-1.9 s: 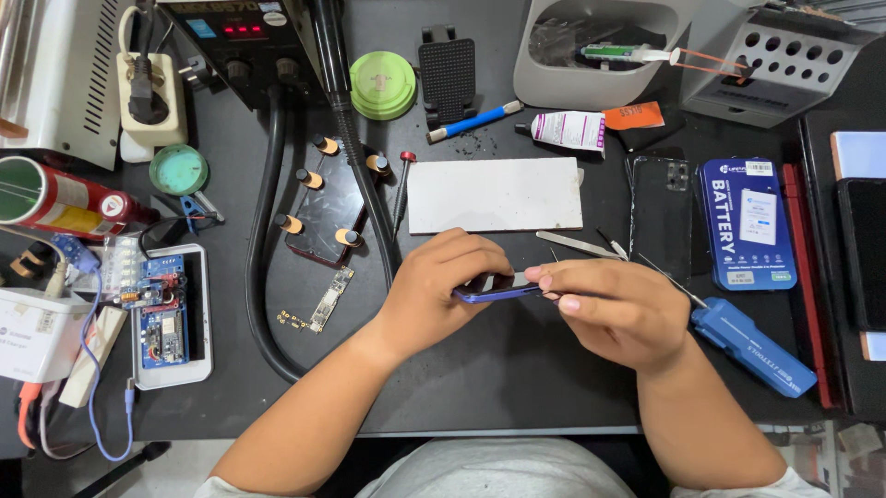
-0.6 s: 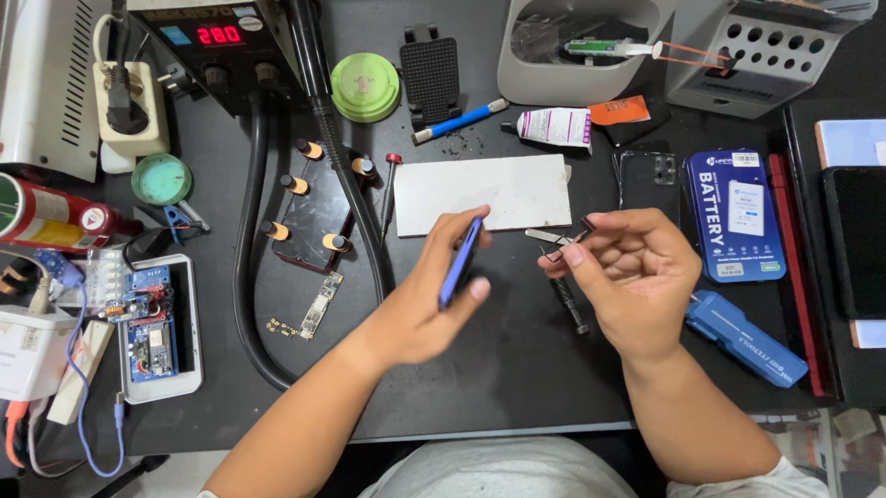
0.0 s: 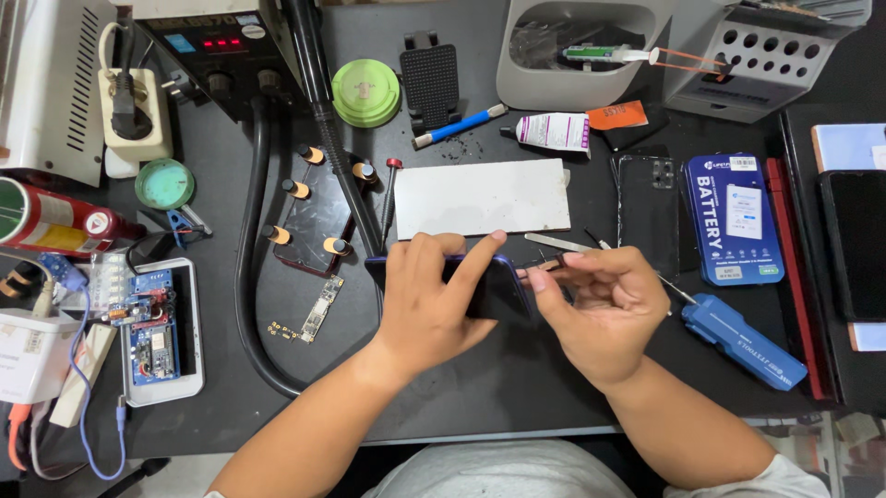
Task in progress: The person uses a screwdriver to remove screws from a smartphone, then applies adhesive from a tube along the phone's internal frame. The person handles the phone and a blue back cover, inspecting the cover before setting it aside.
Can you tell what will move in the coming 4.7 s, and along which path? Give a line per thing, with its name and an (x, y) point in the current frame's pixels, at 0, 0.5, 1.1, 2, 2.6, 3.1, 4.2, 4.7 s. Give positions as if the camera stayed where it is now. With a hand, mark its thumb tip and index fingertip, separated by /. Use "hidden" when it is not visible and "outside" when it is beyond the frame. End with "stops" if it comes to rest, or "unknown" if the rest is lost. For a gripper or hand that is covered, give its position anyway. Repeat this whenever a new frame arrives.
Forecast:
blue smartphone with exposed internals: (457, 284) (429, 272) (417, 267) (427, 263) (432, 219) (461, 217) (493, 251) (488, 247)
left hand: (489, 314)/(499, 234) (478, 288)/(487, 216) (463, 288)/(479, 209) (404, 226)/(391, 190) (401, 210)/(429, 177) (432, 238)/(435, 189) (413, 212)/(458, 214) (397, 200)/(446, 208)
right hand: (541, 279)/(569, 261) (499, 271)/(512, 250) (497, 277)/(500, 248) (447, 348)/(462, 240) (462, 294)/(491, 217) (467, 288)/(505, 193) (529, 229)/(533, 244) (554, 224)/(527, 229)

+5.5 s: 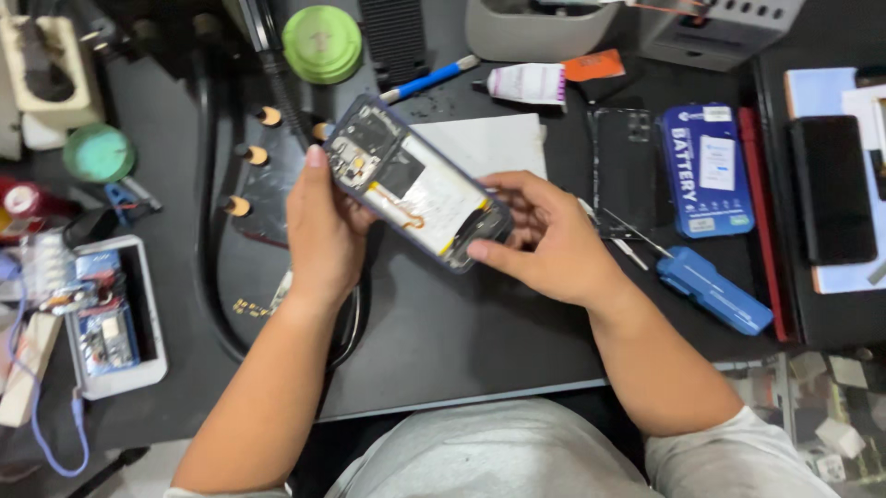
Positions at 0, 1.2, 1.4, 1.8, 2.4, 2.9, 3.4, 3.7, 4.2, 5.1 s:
blue smartphone with exposed internals: (418, 183) (444, 232) (444, 232) (445, 232) (364, 197) (379, 181) (378, 182) (396, 196) (437, 225) (447, 260)
dark phone back cover: (623, 172) (704, 114) (732, 134) (709, 147) (620, 121) (470, 174) (450, 159) stops
white and purple adhesive tube: (526, 83) (526, 83) (526, 83) (526, 83) (526, 83) (526, 83) (526, 83) (524, 85) (529, 72) (565, 101)
left hand: (309, 151)/(360, 149) (390, 175)/(423, 188) (389, 176)/(420, 192) (388, 178)/(420, 195) (290, 140)/(367, 138) (313, 148)/(386, 123) (320, 147)/(386, 122) (363, 161)/(398, 138) (413, 175)/(439, 174) (431, 304)/(435, 174)
right hand: (485, 244)/(491, 182) (711, 114)/(680, 72) (749, 120)/(676, 128) (803, 126)/(664, 135) (602, 130)/(609, 90) (486, 168)/(477, 135) (494, 114)/(508, 84) (524, 115)/(525, 65) (547, 75)/(544, 61) (592, 144)/(564, 106)

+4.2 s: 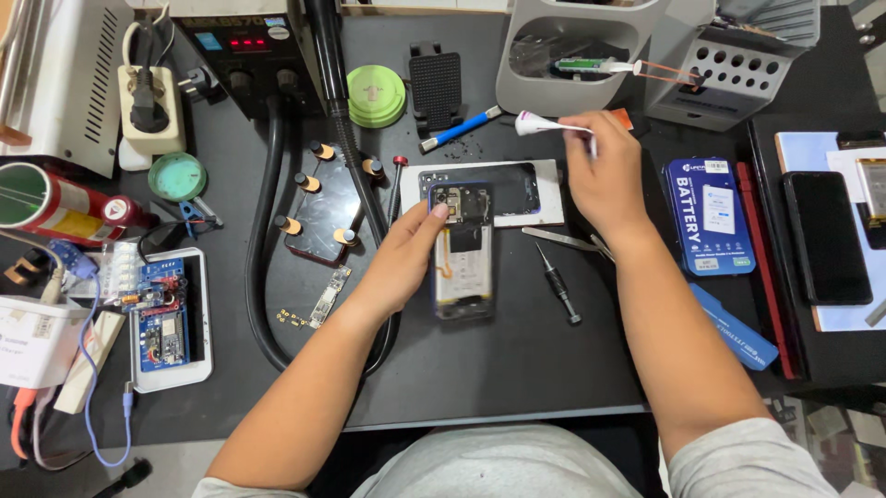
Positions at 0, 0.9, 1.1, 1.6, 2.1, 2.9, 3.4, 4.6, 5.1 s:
blue smartphone with exposed internals: (464, 252) (474, 281) (479, 280) (491, 295) stops
white and purple adhesive tube: (550, 125) (581, 149) (579, 147) (560, 162) (512, 227) (508, 242) (503, 234) (573, 277) (561, 243)
left hand: (444, 207)/(466, 208) (455, 323)/(465, 207) (466, 316)/(445, 224) (479, 332)/(450, 260) (466, 244)/(464, 216) (472, 246)/(459, 252) (466, 241)/(449, 253) (454, 228)/(436, 240) (438, 323)/(431, 249)
right hand: (565, 128)/(563, 116) (605, 186)/(580, 154) (595, 186)/(575, 147) (560, 189)/(574, 148) (522, 236)/(518, 234) (512, 251)/(504, 232) (517, 243)/(512, 229) (569, 286)/(568, 278) (566, 260)/(555, 228)

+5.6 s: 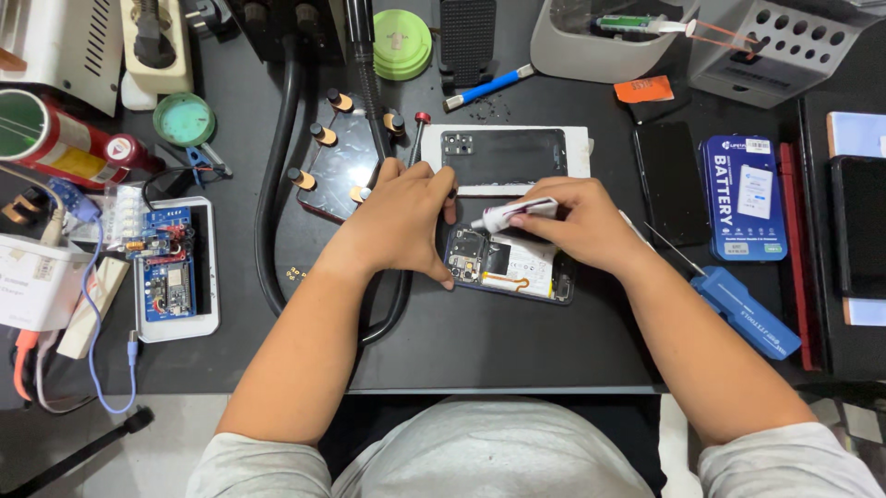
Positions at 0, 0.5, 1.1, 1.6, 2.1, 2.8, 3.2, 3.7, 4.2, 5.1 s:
white and purple adhesive tube: (516, 213) (506, 211) (504, 204) (506, 201) (514, 203) (527, 208) (540, 210) (553, 214) (566, 217) (596, 226)
right hand: (518, 220)/(516, 214) (504, 218)/(506, 217) (500, 210)/(501, 209) (501, 206)/(503, 209) (510, 208)/(510, 210) (523, 211)/(522, 212) (537, 214)/(534, 214) (552, 218)/(550, 219) (565, 221)/(563, 221) (592, 229)/(591, 229)

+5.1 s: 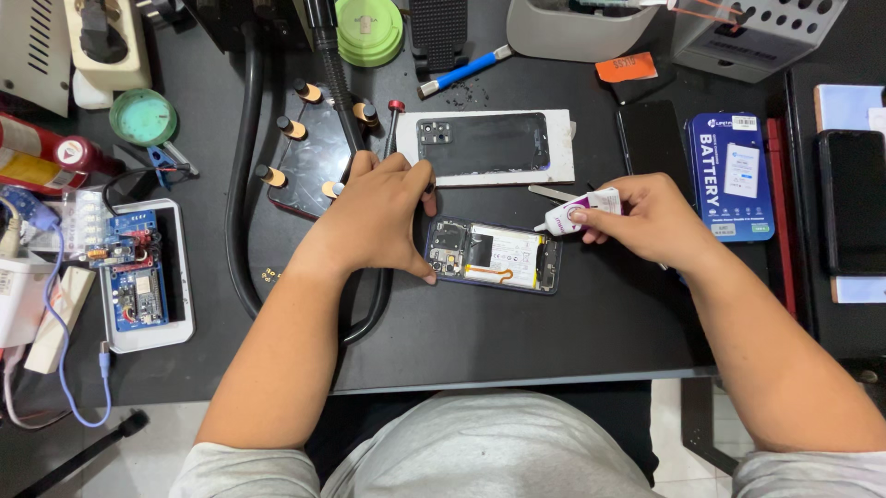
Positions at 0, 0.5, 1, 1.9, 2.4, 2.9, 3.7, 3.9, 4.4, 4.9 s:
blue smartphone with exposed internals: (493, 256) (495, 256) (497, 257) (497, 257) (496, 256) (495, 258) (495, 257) (495, 256) (494, 256) (484, 232)
white and purple adhesive tube: (581, 212) (597, 216) (607, 222) (616, 250) (600, 271) (593, 286) (589, 308) (588, 314) (590, 323) (611, 250)
left hand: (428, 287)/(426, 206) (472, 302)/(477, 217) (470, 286)/(472, 223) (471, 284)/(467, 222) (471, 283)/(467, 221) (471, 282)/(467, 218) (471, 284)/(467, 220) (471, 282)/(467, 220) (471, 282)/(467, 221) (431, 263)/(427, 197)
right hand: (577, 215)/(577, 215) (591, 219)/(591, 218) (602, 224)/(601, 223) (612, 251)/(614, 250) (600, 276)/(605, 260) (596, 294)/(598, 276) (595, 318)/(597, 298) (595, 324)/(597, 307) (595, 331)/(597, 312) (601, 262)/(605, 243)

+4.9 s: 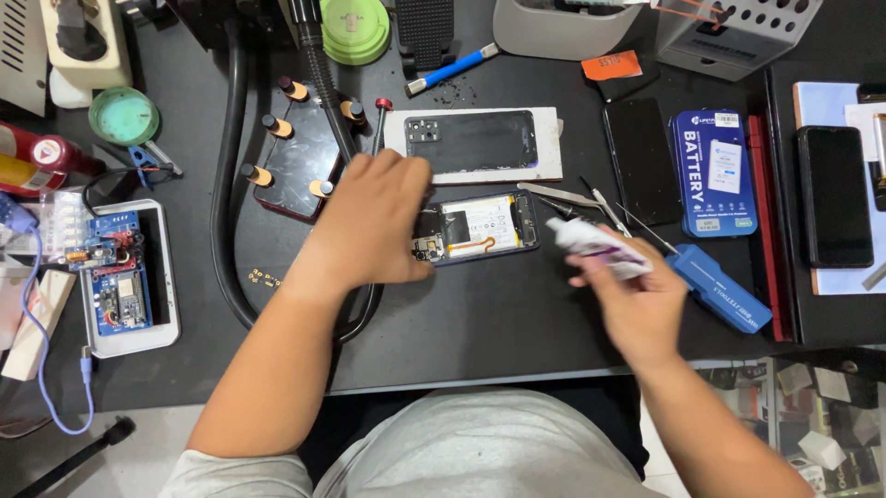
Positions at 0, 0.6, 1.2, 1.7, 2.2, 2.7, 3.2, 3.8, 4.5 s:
white and purple adhesive tube: (599, 246) (458, 283) (456, 281) (456, 285) (467, 286) (480, 286) (495, 285) (524, 280) (553, 274)
left hand: (421, 262)/(415, 196) (413, 200)/(401, 175) (407, 260)/(403, 176) (404, 259)/(401, 181) (406, 281)/(406, 189) stops
right hand: (590, 258)/(593, 239) (462, 294)/(457, 270) (460, 293)/(454, 271) (469, 300)/(455, 273) (482, 303)/(468, 275) (494, 301)/(481, 273) (508, 297)/(497, 272) (534, 290)/(525, 265) (560, 284)/(554, 263)

